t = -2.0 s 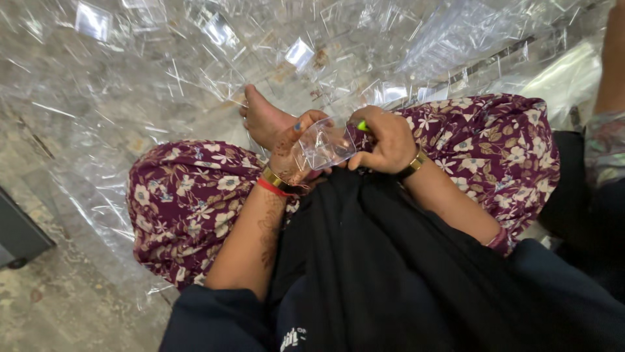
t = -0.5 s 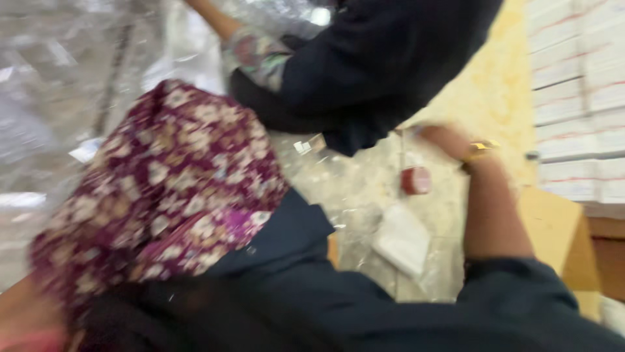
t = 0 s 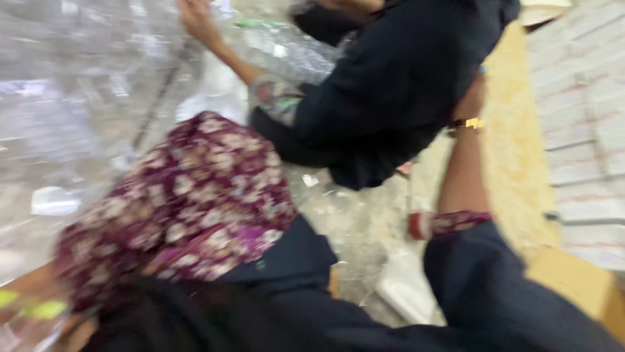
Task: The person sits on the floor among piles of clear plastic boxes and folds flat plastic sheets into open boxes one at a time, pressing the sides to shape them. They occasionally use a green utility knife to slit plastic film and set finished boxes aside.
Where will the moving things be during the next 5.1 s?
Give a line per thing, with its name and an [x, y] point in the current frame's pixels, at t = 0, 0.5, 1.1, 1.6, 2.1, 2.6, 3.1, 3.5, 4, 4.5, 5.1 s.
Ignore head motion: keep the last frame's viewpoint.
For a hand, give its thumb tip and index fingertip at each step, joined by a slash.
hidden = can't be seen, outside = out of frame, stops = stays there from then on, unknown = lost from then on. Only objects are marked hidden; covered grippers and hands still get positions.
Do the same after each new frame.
green utility knife: hidden outside [134, 237] [109, 225] [81, 219] [95, 253] [106, 279] [105, 266] [104, 249] [109, 255] [115, 223]
clear plastic box: hidden [38, 309] [23, 311] [66, 291] [38, 278] [41, 305] [23, 332] [55, 308] [57, 287] [57, 284] [77, 262]
right hand: [483, 56]/[476, 47] [227, 203]/[228, 199] [112, 255]/[107, 251] [116, 236]/[96, 230] [87, 219]/[70, 216] [86, 299]/[102, 255] [78, 307]/[108, 285] [93, 304]/[107, 272] [97, 280]/[115, 252] [86, 275]/[114, 258] [88, 232]/[85, 234]

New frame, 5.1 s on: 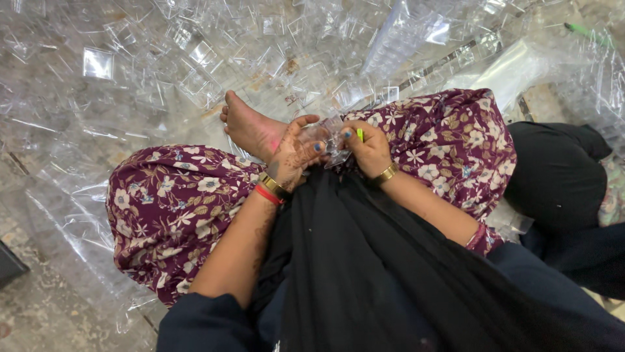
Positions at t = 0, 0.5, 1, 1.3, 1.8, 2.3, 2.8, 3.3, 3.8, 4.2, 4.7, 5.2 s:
green utility knife: [359, 135] [352, 134] [344, 134] [336, 138] [325, 140] [298, 166] [476, 188] [513, 222] [505, 203] [338, 149] [298, 127] [304, 128]
clear plastic box: [327, 143] [316, 141] [301, 135] [340, 40] hidden hidden hidden hidden hidden hidden hidden hidden
clear plastic box: hidden hidden hidden hidden hidden hidden hidden hidden hidden [273, 115] [278, 147] [279, 126]
left hand: [319, 143]/[316, 115] [310, 134]/[307, 116] [304, 133]/[286, 104] [346, 76]/[310, 13] [396, 43]/outside [304, 75]/[305, 63] [222, 106]/[219, 90] [228, 102]/[221, 83] [245, 112]/[234, 83] [285, 113]/[281, 102] [279, 162]/[268, 118] [278, 133]/[266, 104]
right hand: [346, 130]/[338, 128] [334, 138]/[332, 133] [331, 130]/[334, 113] [324, 130]/[326, 117] [312, 135]/[312, 121] [303, 170]/[294, 160] [470, 192]/[475, 177] [508, 223]/[513, 226] [494, 213]/[506, 207] [351, 169]/[353, 145] [293, 138]/[291, 133] [297, 132]/[296, 136]

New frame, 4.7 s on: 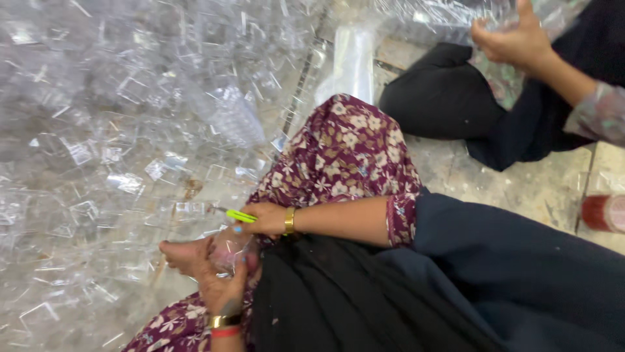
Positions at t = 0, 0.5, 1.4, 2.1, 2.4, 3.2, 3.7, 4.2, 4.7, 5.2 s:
green utility knife: [240, 216] [244, 212] [240, 210] [241, 176] [236, 178] [249, 203] [236, 208] [239, 206] [243, 192] [242, 192]
clear plastic box: [230, 250] [225, 228] [226, 239] [221, 225] [208, 227] [217, 221] [261, 243] [252, 237] [232, 218] [228, 215]
left hand: [241, 260]/[205, 237] [227, 235]/[203, 220] [219, 242]/[199, 222] [179, 222]/[195, 201] [155, 230]/[185, 210] [161, 221]/[207, 204] [255, 211]/[273, 212] [255, 210]/[275, 219] [198, 209]/[221, 199] [195, 206]/[202, 213]
right hand: [242, 228]/[240, 224] [241, 221]/[245, 223] [240, 221]/[234, 217] [252, 181]/[241, 175] [236, 189]/[234, 175] [244, 220]/[253, 197] [262, 230]/[240, 201] [261, 235]/[248, 198] [244, 212]/[246, 192] [240, 199]/[228, 202]

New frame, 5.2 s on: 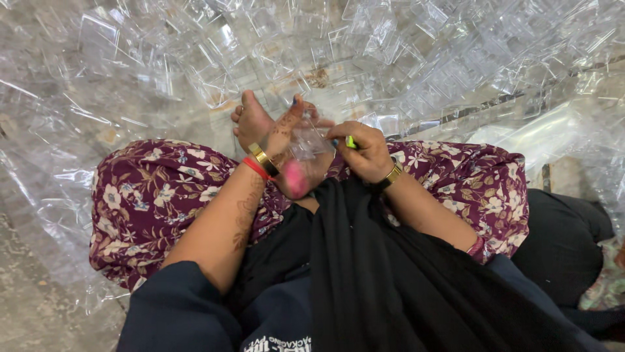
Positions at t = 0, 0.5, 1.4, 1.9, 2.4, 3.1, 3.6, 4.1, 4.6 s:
green utility knife: [351, 143] [338, 125] [295, 117] [309, 130] [327, 146] stops
clear plastic box: [311, 139] [305, 128] [250, 104] [301, 147] outside [513, 67] [470, 93] hidden hidden
stack of nested clear plastic boxes: [447, 80] [447, 80] [447, 80] [447, 80] [447, 80] [407, 80] [405, 97] [429, 183] [391, 171]
left hand: [299, 102]/[285, 104] [290, 117]/[300, 96] [216, 89]/[226, 67] [284, 115]/[267, 90] [393, 118]/[375, 61] [383, 118]/[377, 75] [390, 120]/[391, 73] [376, 205]/[364, 153] [356, 214]/[344, 158]
right hand: [339, 143]/[330, 134] [315, 149]/[340, 126] [296, 136]/[296, 108] [311, 170]/[318, 127] outside [481, 70]/[540, 25] [448, 90]/[508, 76] [426, 206]/[534, 195] [397, 163]/[482, 117]

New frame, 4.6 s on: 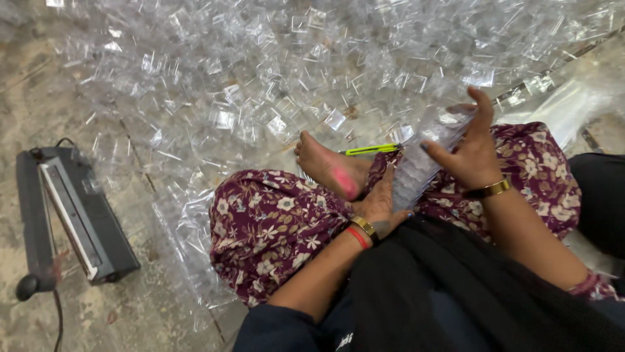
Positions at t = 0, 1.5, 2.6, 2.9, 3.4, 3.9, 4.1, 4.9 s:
stack of nested clear plastic boxes: [426, 158] [415, 150] [411, 170] [413, 165] [458, 166] [462, 161] [437, 162] [435, 187]
left hand: [410, 214]/[386, 165] [397, 202]/[393, 191] [401, 182]/[393, 159] [418, 184]/[407, 144] [274, 156]/[248, 137] [248, 138]/[225, 120] [257, 144]/[235, 113] [170, 158]/[173, 158]
right hand: [426, 146]/[476, 88] [419, 135]/[455, 77] [410, 173]/[428, 112] [426, 172]/[437, 117] [505, 146]/[545, 124] [521, 145]/[536, 146] [496, 158]/[513, 167] [508, 181]/[507, 194]

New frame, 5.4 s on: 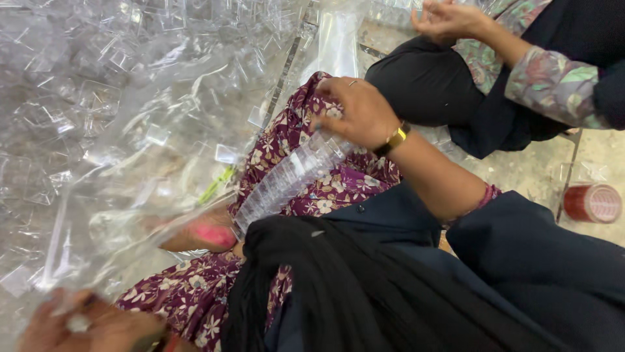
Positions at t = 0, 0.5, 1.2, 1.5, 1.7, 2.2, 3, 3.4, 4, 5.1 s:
clear plastic bag: [146, 166] [255, 153] [296, 116] [277, 156] [288, 137] [319, 110] [316, 142] [303, 145] [283, 176] [233, 93]
left hand: [59, 291]/[53, 298] [265, 288]/[208, 236] [195, 236]/[197, 221] [193, 238]/[195, 221] [238, 239]/[238, 226] [226, 245]/[216, 227] [269, 253]/[249, 231] [259, 216]/[213, 193] [219, 225]/[214, 209] [208, 205]/[195, 195]
right hand: [309, 127]/[318, 91] [273, 241]/[250, 234] [375, 37]/[357, 36] [302, 157]/[321, 99] [261, 228]/[218, 200] [254, 218]/[243, 213] [252, 135]/[251, 131] [230, 170]/[230, 164] [264, 167]/[253, 136] [253, 140]/[245, 129]

